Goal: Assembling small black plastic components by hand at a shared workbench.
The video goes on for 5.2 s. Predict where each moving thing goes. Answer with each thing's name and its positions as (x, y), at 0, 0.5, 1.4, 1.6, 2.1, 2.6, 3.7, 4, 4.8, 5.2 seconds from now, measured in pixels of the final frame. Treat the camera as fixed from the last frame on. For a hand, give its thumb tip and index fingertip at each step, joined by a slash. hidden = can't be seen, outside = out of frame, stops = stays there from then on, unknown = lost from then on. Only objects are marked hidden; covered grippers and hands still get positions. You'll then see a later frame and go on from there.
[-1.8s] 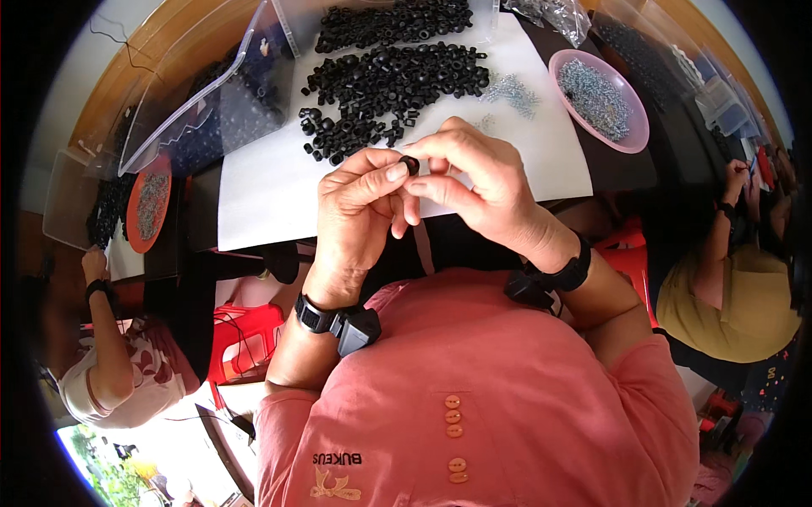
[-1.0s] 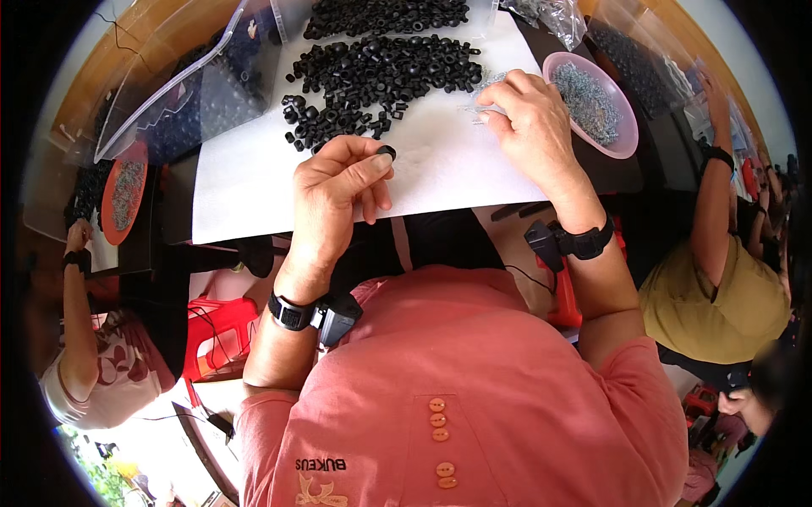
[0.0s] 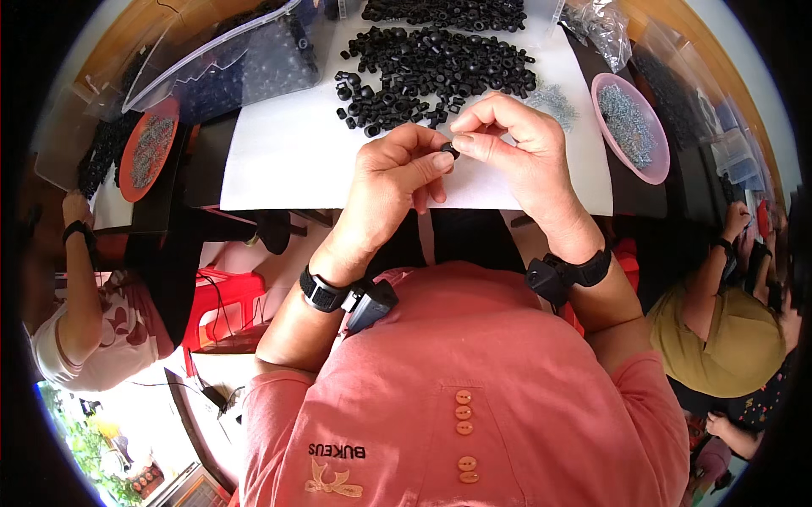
black plastic ring cap: (449, 150) (438, 142) (437, 159) (430, 145) (432, 152) (437, 153) (439, 158) (439, 159) (444, 157) (449, 155)
small silver metal pin: (454, 139) (441, 134) (433, 141) (432, 143) (433, 148) (437, 149) (439, 156) (439, 156) hidden hidden
left hand: (445, 154)/(448, 150) (433, 139)/(440, 143) (433, 157)/(437, 158) (425, 146)/(432, 145) (427, 152)/(434, 148) (431, 157)/(437, 151) (434, 162)/(439, 156) (434, 165)/(438, 157) (440, 164)/(443, 157) (444, 163)/(447, 155)
right hand: (462, 138)/(468, 130) (454, 138)/(458, 135) (459, 154)/(460, 141) (475, 102)/(472, 100) (477, 112)/(466, 111) (472, 118)/(466, 112) (489, 143)/(486, 137) (476, 142)/(471, 137) (461, 141)/(465, 135) (458, 145)/(465, 135)

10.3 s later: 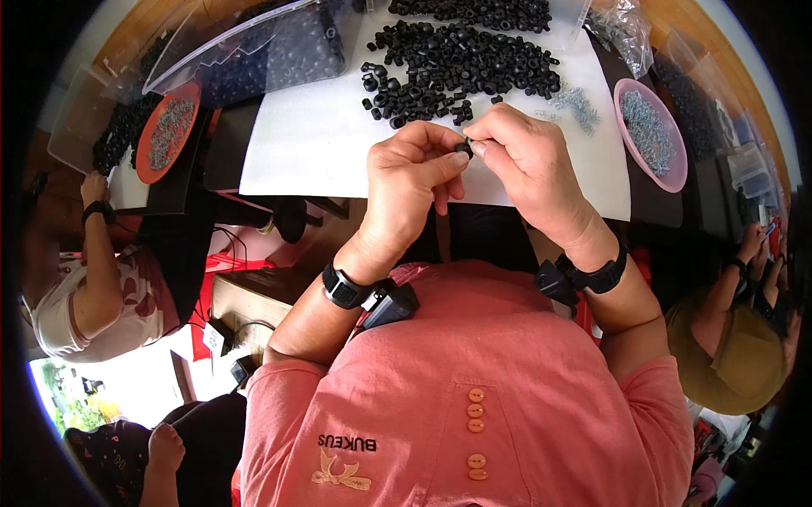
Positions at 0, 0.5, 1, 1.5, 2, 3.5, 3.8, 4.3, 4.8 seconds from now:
black plastic ring cap: (463, 150) (459, 145) (460, 145) (481, 150) (484, 155) (492, 174) (489, 172) (491, 166) hidden
left hand: (461, 153)/(459, 148) (457, 146)/(454, 141) (452, 141)/(453, 132) (477, 151)/(481, 154) (478, 156)/(486, 159) (490, 178)/(496, 184) (477, 171)/(478, 166) (480, 170)/(482, 170) (483, 159)/(484, 158)
right hand: (485, 139)/(480, 135) (481, 141)/(473, 131) (462, 160)/(466, 141) (474, 156)/(495, 145) (474, 159)/(497, 153) (479, 182)/(502, 173) (479, 179)/(498, 157) (483, 192)/(486, 168) (490, 176)/(495, 156)

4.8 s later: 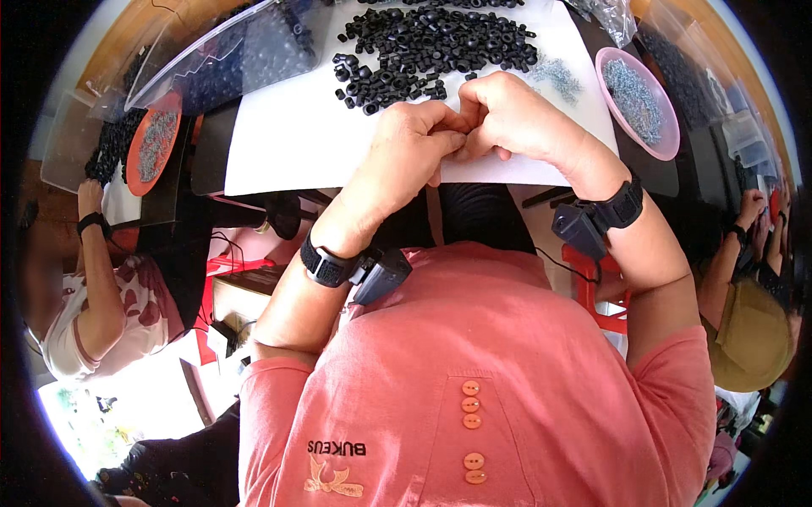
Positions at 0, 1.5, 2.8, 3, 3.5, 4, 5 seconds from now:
left hand: (461, 137)/(463, 136) (471, 126)/(460, 123) (395, 155)/(390, 151) (398, 149)/(392, 147) (412, 149)/(404, 146) (447, 133)/(444, 132) (464, 142)/(468, 142)
right hand: (471, 154)/(474, 133) (479, 137)/(479, 129) unknown

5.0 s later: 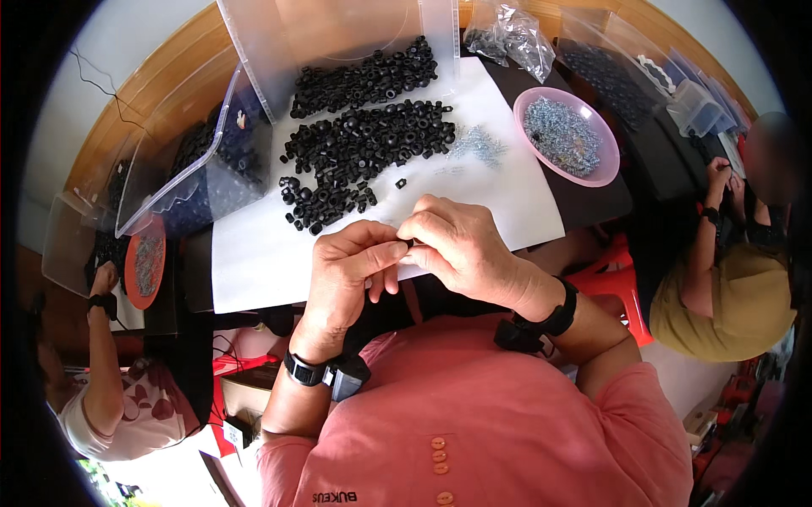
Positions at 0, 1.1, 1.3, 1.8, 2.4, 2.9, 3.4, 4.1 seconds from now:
black plastic ring cap: (406, 242) (397, 233) (396, 231) (398, 231) (399, 236) (395, 227) (391, 225) (385, 226)
small black plastic insert: (401, 184) (401, 184) (401, 184) (401, 184) (401, 184) (401, 184) (402, 182) (384, 219)
left hand: (396, 243)/(402, 240) (393, 242)/(398, 235) (392, 237)/(397, 231) (395, 238)/(398, 232) (393, 237)/(396, 234) (388, 231)/(395, 227) (386, 232)/(395, 227) (383, 234)/(387, 231)
right hand: (410, 246)/(417, 236) (443, 155)/(435, 154) (443, 155)/(435, 152) (407, 215)/(407, 204) (406, 239)/(404, 229) (417, 177)/(399, 178) (411, 185)/(406, 182) (389, 221)/(389, 216)

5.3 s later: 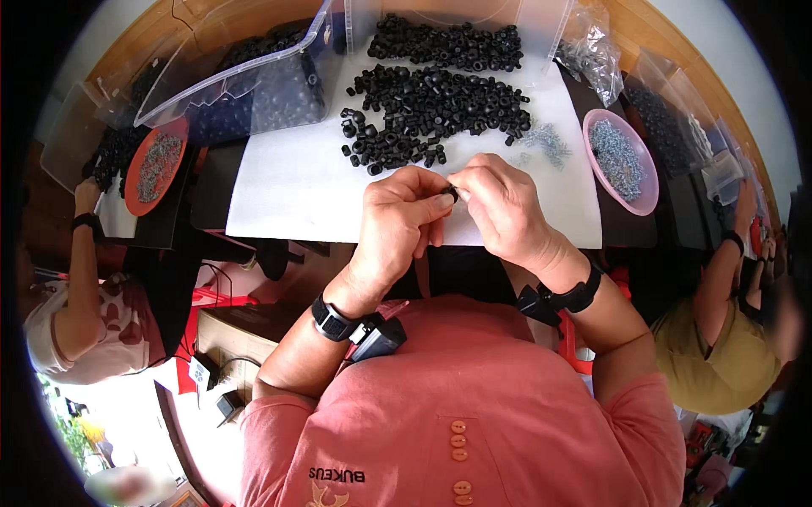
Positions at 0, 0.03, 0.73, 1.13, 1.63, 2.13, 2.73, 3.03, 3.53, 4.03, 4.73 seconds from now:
black plastic ring cap: (450, 194) (450, 193) (461, 188) (458, 195) (459, 209) (463, 202) (458, 196) (461, 195) (464, 195) hidden hidden
left hand: (447, 196)/(448, 194) (446, 196)/(448, 193) (451, 194)/(457, 195) (453, 199)/(460, 204) (453, 207)/(457, 210) (458, 201)/(462, 209) (459, 190)/(458, 186) (454, 187)/(455, 188) (463, 192)/(461, 193) stops
right hand: (473, 190)/(458, 178) (472, 190)/(458, 179) (461, 197)/(471, 186) (455, 204)/(467, 192) (449, 211)/(470, 205) (450, 212)/(474, 199) (458, 218)/(465, 195) (456, 215)/(471, 193) (473, 200)/(470, 193) (477, 192)/(469, 191) (470, 197)/(470, 191)

